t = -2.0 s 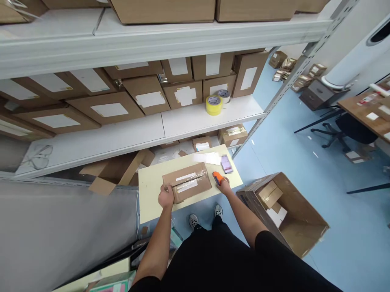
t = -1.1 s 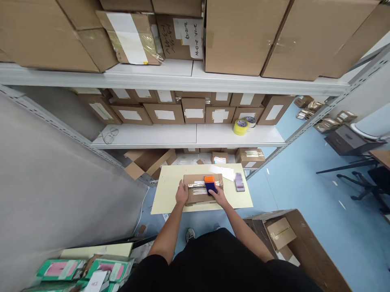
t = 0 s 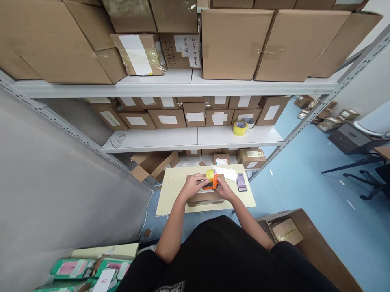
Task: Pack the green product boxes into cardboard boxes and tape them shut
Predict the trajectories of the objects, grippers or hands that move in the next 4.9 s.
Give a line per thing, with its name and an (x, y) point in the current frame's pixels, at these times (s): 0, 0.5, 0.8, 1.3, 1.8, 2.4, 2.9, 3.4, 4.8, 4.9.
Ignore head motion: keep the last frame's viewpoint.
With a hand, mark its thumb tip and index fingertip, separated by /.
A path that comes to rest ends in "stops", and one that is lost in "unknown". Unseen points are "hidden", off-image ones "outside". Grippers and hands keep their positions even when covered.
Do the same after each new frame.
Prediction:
small taped cardboard box: (204, 195) (204, 195) (204, 195) (204, 195) (204, 195) (204, 195) hidden hidden (177, 187) (174, 187)
orange and blue tape dispenser: (211, 182) (209, 182) (207, 181) (216, 184) (209, 181) (203, 185) (203, 185) (203, 185) (179, 180) (175, 180)
left hand: (208, 181)/(210, 182) (202, 178)/(205, 180) (198, 176)/(201, 178) (181, 171)/(181, 172) (177, 179)/(178, 181) (176, 185)/(175, 188) unknown
right hand: (211, 188)/(211, 182) (208, 190)/(210, 182) (206, 189)/(208, 181) (214, 190)/(215, 182) (208, 184)/(215, 184) (200, 187)/(209, 184) (203, 185)/(209, 184) (201, 185)/(209, 183) (178, 181)/(186, 178) (173, 182)/(182, 178)

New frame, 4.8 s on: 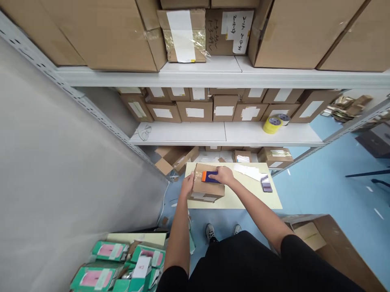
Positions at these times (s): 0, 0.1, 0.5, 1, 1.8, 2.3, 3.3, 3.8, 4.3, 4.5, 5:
small taped cardboard box: (207, 183) (205, 183) (218, 186) (237, 186) (215, 183) (221, 184) (232, 187) (216, 185) (230, 184) stops
orange and blue tape dispenser: (210, 176) (206, 176) (220, 181) (273, 194) (215, 179) (221, 179) (261, 189) (218, 177) (243, 179) (266, 183) (245, 185)
left hand: (194, 174)/(196, 178) (195, 174)/(196, 177) (207, 176)/(208, 177) (225, 178)/(223, 179) (201, 170)/(198, 167) unknown
right hand: (210, 177)/(217, 174) (205, 178)/(213, 174) (220, 181)/(226, 182) (275, 193)/(282, 195) (218, 179)/(223, 179) (223, 179)/(227, 179) (266, 189)/(272, 192) (219, 178)/(225, 176) (246, 180)/(253, 180) (269, 184)/(276, 183) (246, 186)/(248, 184)

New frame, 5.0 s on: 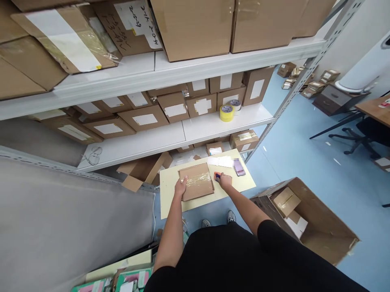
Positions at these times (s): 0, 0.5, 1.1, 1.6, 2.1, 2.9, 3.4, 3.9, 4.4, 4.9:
small taped cardboard box: (196, 182) (195, 181) (195, 180) (195, 181) (194, 184) (194, 176) stops
orange and blue tape dispenser: (219, 177) (227, 178) stops
left hand: (185, 176)/(184, 178) (185, 176)/(184, 177) (186, 175)/(185, 177) (185, 175)/(184, 177) (182, 180)/(183, 179) (185, 184)/(184, 176) (206, 169)/(207, 164) (211, 169)/(211, 165) (221, 167)/(217, 163) (214, 163)/(215, 164)
right hand: (218, 179)/(220, 176) (221, 182)/(219, 178) (218, 179)/(215, 180) (216, 182)/(211, 179) (215, 171)/(206, 175) (209, 173)/(210, 168) (228, 161)/(226, 161) (229, 160)/(226, 162) (229, 162)/(231, 163) (223, 162)/(226, 163)

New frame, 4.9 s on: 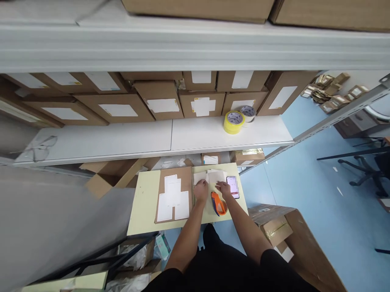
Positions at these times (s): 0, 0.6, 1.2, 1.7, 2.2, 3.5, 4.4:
strip of white labels: (210, 178) (212, 175) (219, 180) (214, 179) stops
single white label: hidden hidden hidden (244, 180) (219, 189) (187, 196) (174, 202)
left hand: (204, 182)/(206, 183) (204, 183)/(207, 172) (217, 186)/(214, 183) (213, 176)/(210, 175) (209, 180)/(207, 175) (193, 207)/(182, 195) (170, 210)/(174, 204)
right hand: (216, 181)/(220, 184) (220, 183)/(219, 182) (234, 185)/(233, 186) (250, 180)/(247, 181) (226, 192)/(226, 187) (201, 210)/(201, 210) (174, 209)/(177, 209)

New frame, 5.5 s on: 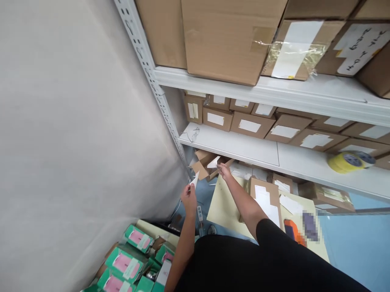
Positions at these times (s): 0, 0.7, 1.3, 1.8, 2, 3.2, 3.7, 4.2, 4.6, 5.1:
small taped cardboard box: (263, 203) (263, 203) (263, 203) (263, 203) (263, 203) (234, 192) (276, 203) (336, 283) outside outside
single white label: (194, 181) (251, 184) (259, 186) (255, 185) (254, 185) hidden hidden hidden hidden hidden
left hand: (193, 184)/(197, 184) (252, 201)/(250, 196) (253, 189)/(250, 190) (250, 188)/(249, 188) (248, 189)/(246, 187) (233, 195)/(227, 181) (281, 214)/(277, 191) outside outside outside
right hand: (217, 164)/(220, 165) (255, 193)/(254, 194) (263, 193)/(265, 191) (259, 193)/(260, 190) (259, 192)/(259, 189) (248, 205)/(245, 199) (310, 234)/(303, 225) outside outside outside

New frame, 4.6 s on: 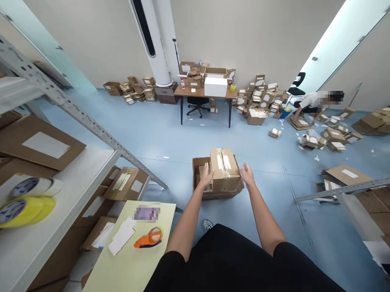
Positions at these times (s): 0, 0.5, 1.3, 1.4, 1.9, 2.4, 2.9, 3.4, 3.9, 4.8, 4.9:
orange and blue tape dispenser: (149, 238) (149, 238) (149, 238) (149, 239) (152, 241) (158, 237) outside outside outside outside outside
left hand: (214, 171)/(207, 162) (203, 172)/(200, 164) outside outside outside outside/(134, 289) outside outside outside outside outside
right hand: (240, 167)/(243, 162) (221, 164)/(222, 158) (93, 289)/(84, 279) outside/(78, 290) (155, 247)/(155, 244) (161, 245)/(160, 237) outside outside outside outside outside

